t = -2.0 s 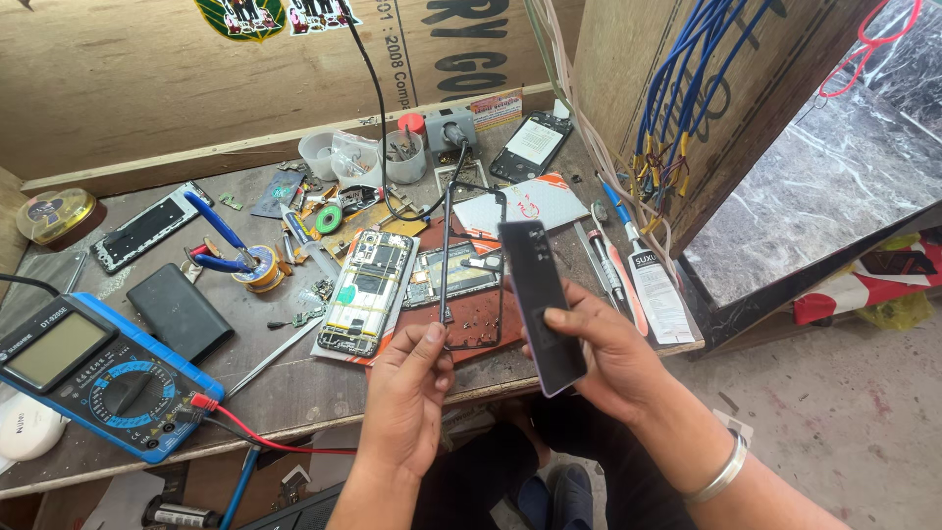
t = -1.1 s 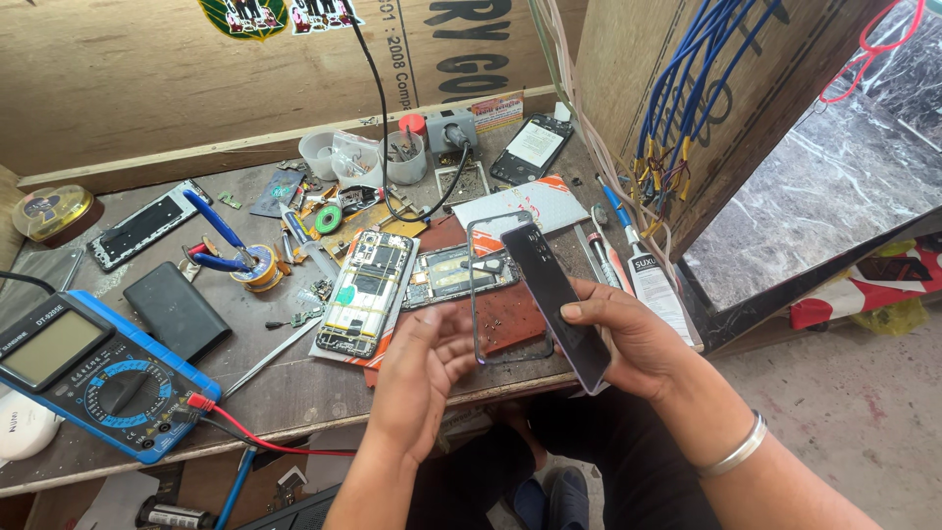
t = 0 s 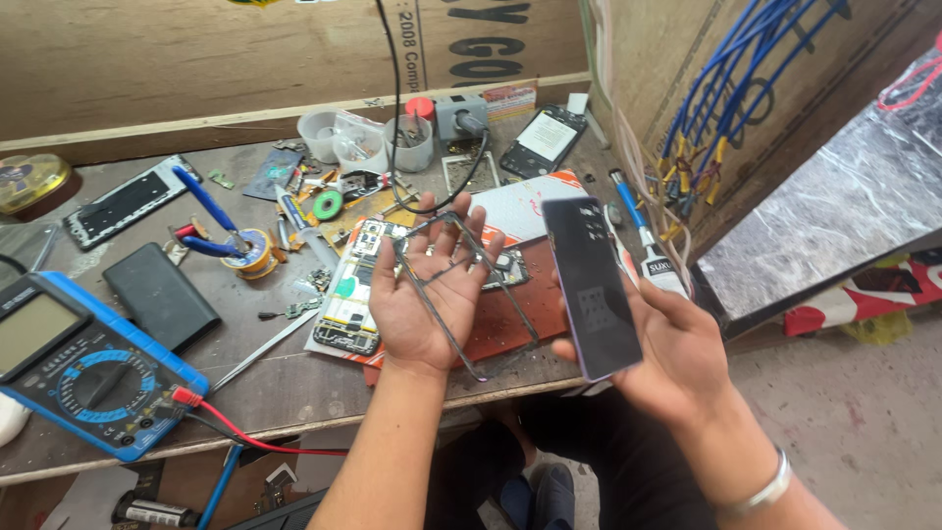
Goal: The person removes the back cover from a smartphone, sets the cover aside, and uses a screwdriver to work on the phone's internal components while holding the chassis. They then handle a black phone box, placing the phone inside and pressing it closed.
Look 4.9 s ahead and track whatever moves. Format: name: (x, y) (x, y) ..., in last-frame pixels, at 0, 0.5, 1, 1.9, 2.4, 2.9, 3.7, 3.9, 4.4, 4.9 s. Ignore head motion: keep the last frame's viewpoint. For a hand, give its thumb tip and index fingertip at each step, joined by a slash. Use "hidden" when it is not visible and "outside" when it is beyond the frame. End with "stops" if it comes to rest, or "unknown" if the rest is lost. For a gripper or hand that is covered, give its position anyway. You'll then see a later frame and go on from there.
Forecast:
iridescent phone back cover: (592, 287) (521, 272) (469, 289) (467, 290) (466, 291) (477, 297) (481, 291) (473, 288) (472, 288) (490, 281)
left hand: (385, 235)/(430, 200) (385, 247)/(420, 205) (392, 253)/(424, 203) (396, 251)/(436, 203) (434, 263)/(446, 201) (435, 265)/(448, 200) (436, 261)/(443, 196) (426, 260)/(432, 196) (425, 255)/(428, 199) (431, 249)/(438, 201)
right hand: (646, 279)/(581, 258) (535, 332)/(525, 262) (470, 345)/(479, 273) (467, 347)/(468, 279) (474, 345)/(469, 280) (524, 312)/(535, 267) (538, 328)/(553, 283) (544, 318)/(548, 287) (546, 316)/(553, 287) (552, 317)/(568, 269)

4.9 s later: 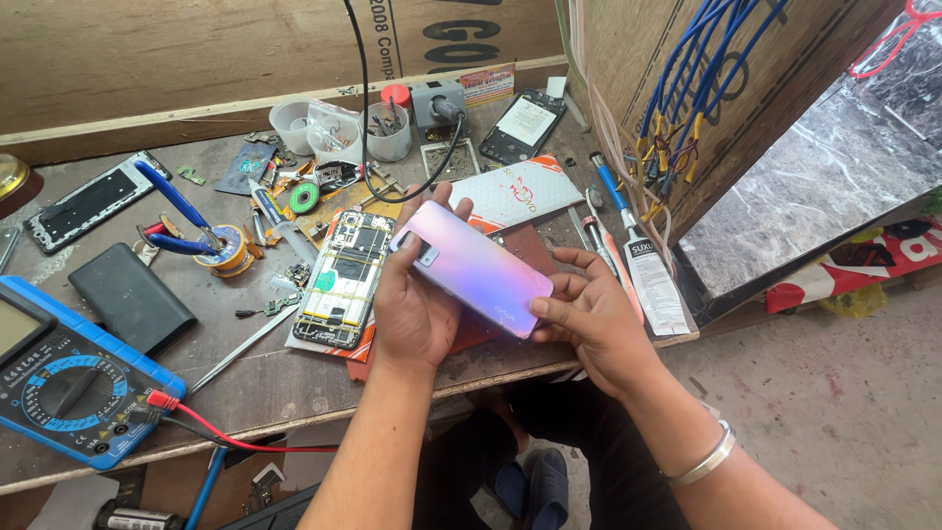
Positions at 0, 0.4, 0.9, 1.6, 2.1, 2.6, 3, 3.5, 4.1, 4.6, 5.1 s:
iridescent phone back cover: (474, 269) (481, 262) (479, 262) (486, 259) (488, 255) (484, 259) (479, 260) (481, 265) (487, 263) stops
left hand: (412, 239)/(418, 191) (400, 233)/(422, 188) (393, 232)/(415, 191) (428, 243)/(430, 196) (457, 257)/(432, 183) (456, 242)/(435, 187) (451, 246)/(430, 186) (445, 254)/(434, 197) (441, 257)/(417, 208) (442, 260)/(416, 225) (441, 255)/(422, 226)
right hand: (538, 303)/(553, 254) (555, 286)/(561, 246) (563, 288)/(552, 266) (524, 318)/(514, 286) (521, 319)/(512, 284) (515, 326)/(504, 293) (519, 329)/(541, 267) (551, 293)/(568, 267) (566, 299)/(580, 271) stops

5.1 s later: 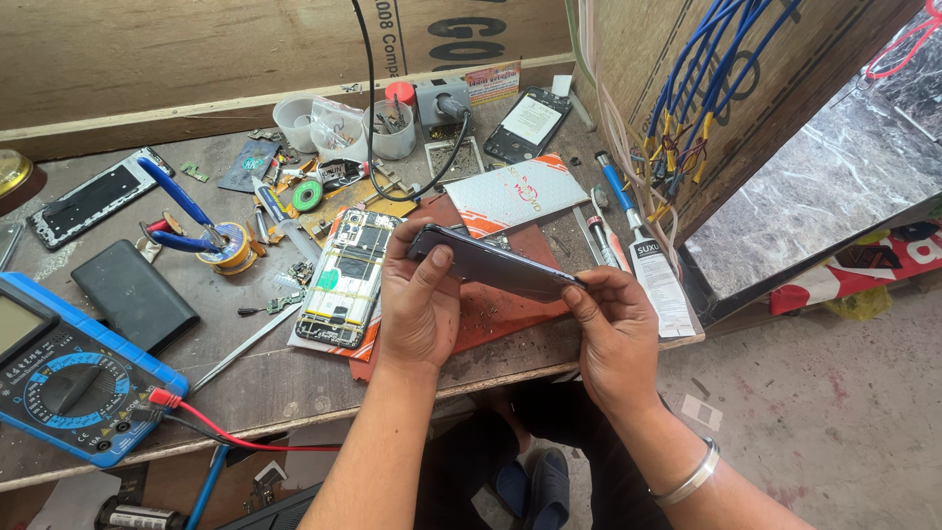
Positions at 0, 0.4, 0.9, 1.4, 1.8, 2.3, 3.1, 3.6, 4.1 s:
left hand: (445, 254)/(426, 225) (440, 251)/(424, 228) (440, 252)/(422, 235) (457, 265)/(439, 243) (457, 264)/(437, 245) (463, 252)/(448, 231) (461, 249)/(463, 238) (440, 250)/(439, 238) (445, 255)/(443, 241)
right hand: (573, 295)/(583, 277) (570, 293)/(581, 275) (567, 295)/(579, 275) (546, 302)/(558, 266) (521, 280)/(526, 249) (524, 270)/(521, 252) (528, 274)/(526, 255) (544, 276)/(550, 246) (552, 280)/(555, 263)

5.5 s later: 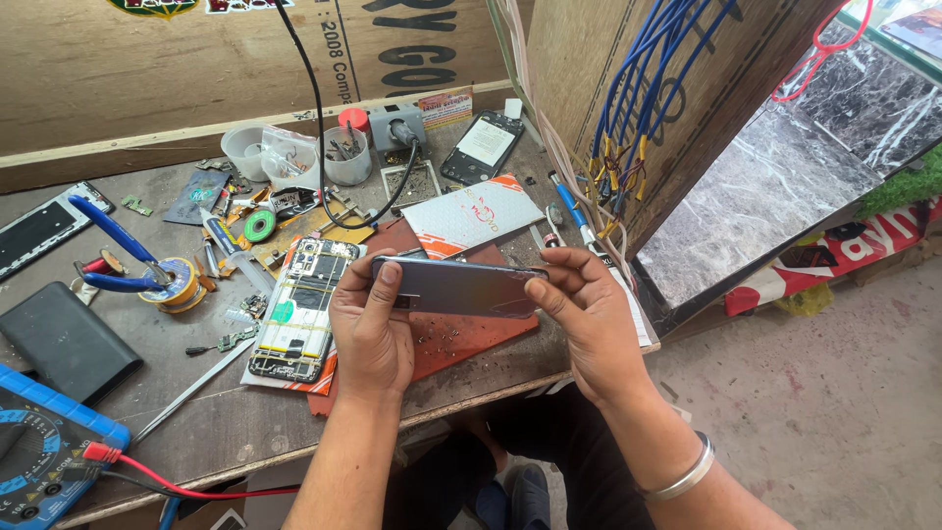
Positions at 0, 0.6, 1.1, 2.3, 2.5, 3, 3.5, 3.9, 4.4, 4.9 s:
iridescent phone back cover: (459, 287) (461, 288) (465, 290) (467, 298) (471, 293) (503, 262) (487, 264) (485, 269) (491, 267) (519, 243)
left hand: (390, 271)/(388, 257) (391, 267)/(393, 256) (396, 268)/(395, 263) (447, 294)/(442, 288) (445, 295)/(432, 253) (471, 303)/(467, 249) (468, 302)/(456, 246) (476, 308)/(460, 249) (472, 308)/(463, 255) (373, 267)/(379, 256)
right hand: (534, 287)/(544, 255) (538, 286)/(545, 262) (540, 287)/(548, 267) (486, 303)/(485, 288) (488, 297)/(491, 284) (533, 229)/(520, 228) (500, 264)/(523, 221) (491, 292)/(494, 250) (499, 289)/(494, 251) (514, 267)/(521, 215)

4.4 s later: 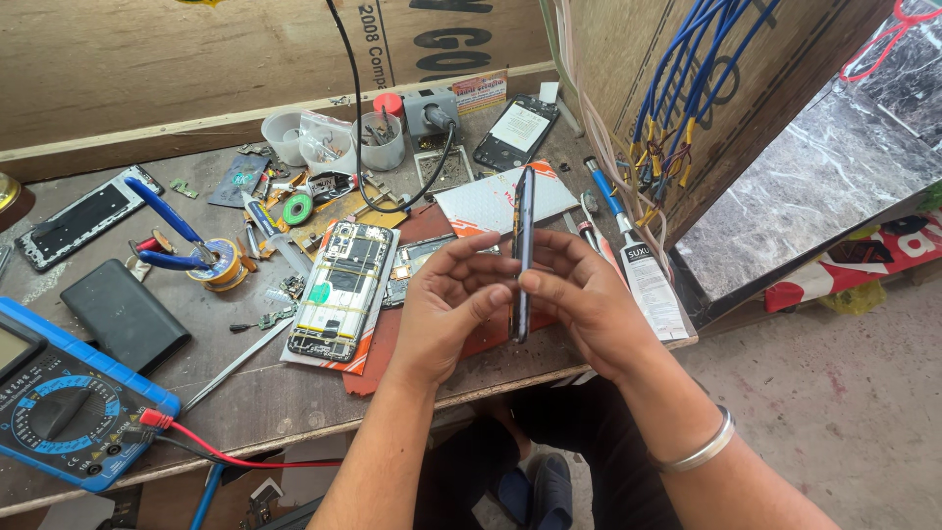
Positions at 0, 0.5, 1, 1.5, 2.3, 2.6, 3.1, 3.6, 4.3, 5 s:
iridescent phone back cover: (523, 255) (551, 230) (529, 228) (529, 237) (527, 233) stops
open phone chassis with white battery: (339, 291) (339, 291) (339, 291) (339, 291) (341, 277) (341, 278) (339, 294) (388, 326) (390, 309) (390, 313)
silver precision screwdriver: (588, 240) (588, 240) (588, 240) (588, 240) (588, 240) (588, 240) (588, 240) (588, 240) (601, 255) (555, 249)
left hand: (503, 294)/(494, 241) (404, 252)/(411, 241) (390, 253)/(401, 244) (397, 258)/(407, 248) (366, 311)/(307, 267) (366, 311)/(298, 259) (376, 320)/(295, 264) (366, 339)/(386, 286) (351, 299)/(388, 259) (325, 297)/(389, 253)
right hand: (530, 277)/(526, 238) (545, 255)/(554, 202) (525, 265)/(546, 209) (543, 251)/(548, 240) (538, 287)/(541, 279) (534, 287)/(537, 280) (595, 252)/(600, 237) (590, 282)/(603, 239) (589, 275)/(603, 225) (546, 266)/(544, 245)

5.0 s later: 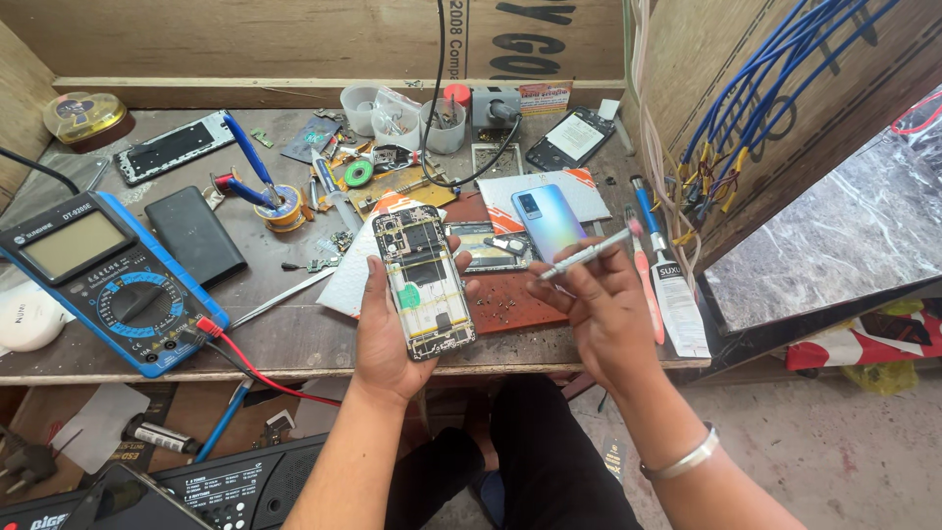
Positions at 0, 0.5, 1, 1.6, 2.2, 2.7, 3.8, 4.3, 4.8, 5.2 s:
open phone chassis with white battery: (422, 281) (429, 296) (429, 299) (428, 299) (428, 300) (441, 304) (453, 311) stops
silver precision screwdriver: (586, 255) (550, 279) (552, 273) (540, 276) (545, 278) (580, 256) (533, 227) stops
left hand: (367, 255)/(431, 229) (372, 258)/(435, 231) (363, 257)/(435, 230) (356, 259)/(432, 233) (353, 259)/(435, 231) (366, 255)/(449, 231) (390, 250)/(481, 245) stops
right hand: (575, 269)/(577, 250) (539, 297)/(590, 232) (541, 285)/(586, 241) (532, 290)/(571, 240) (536, 292)/(579, 242) (566, 270)/(628, 220) (516, 243)/(580, 190) stops

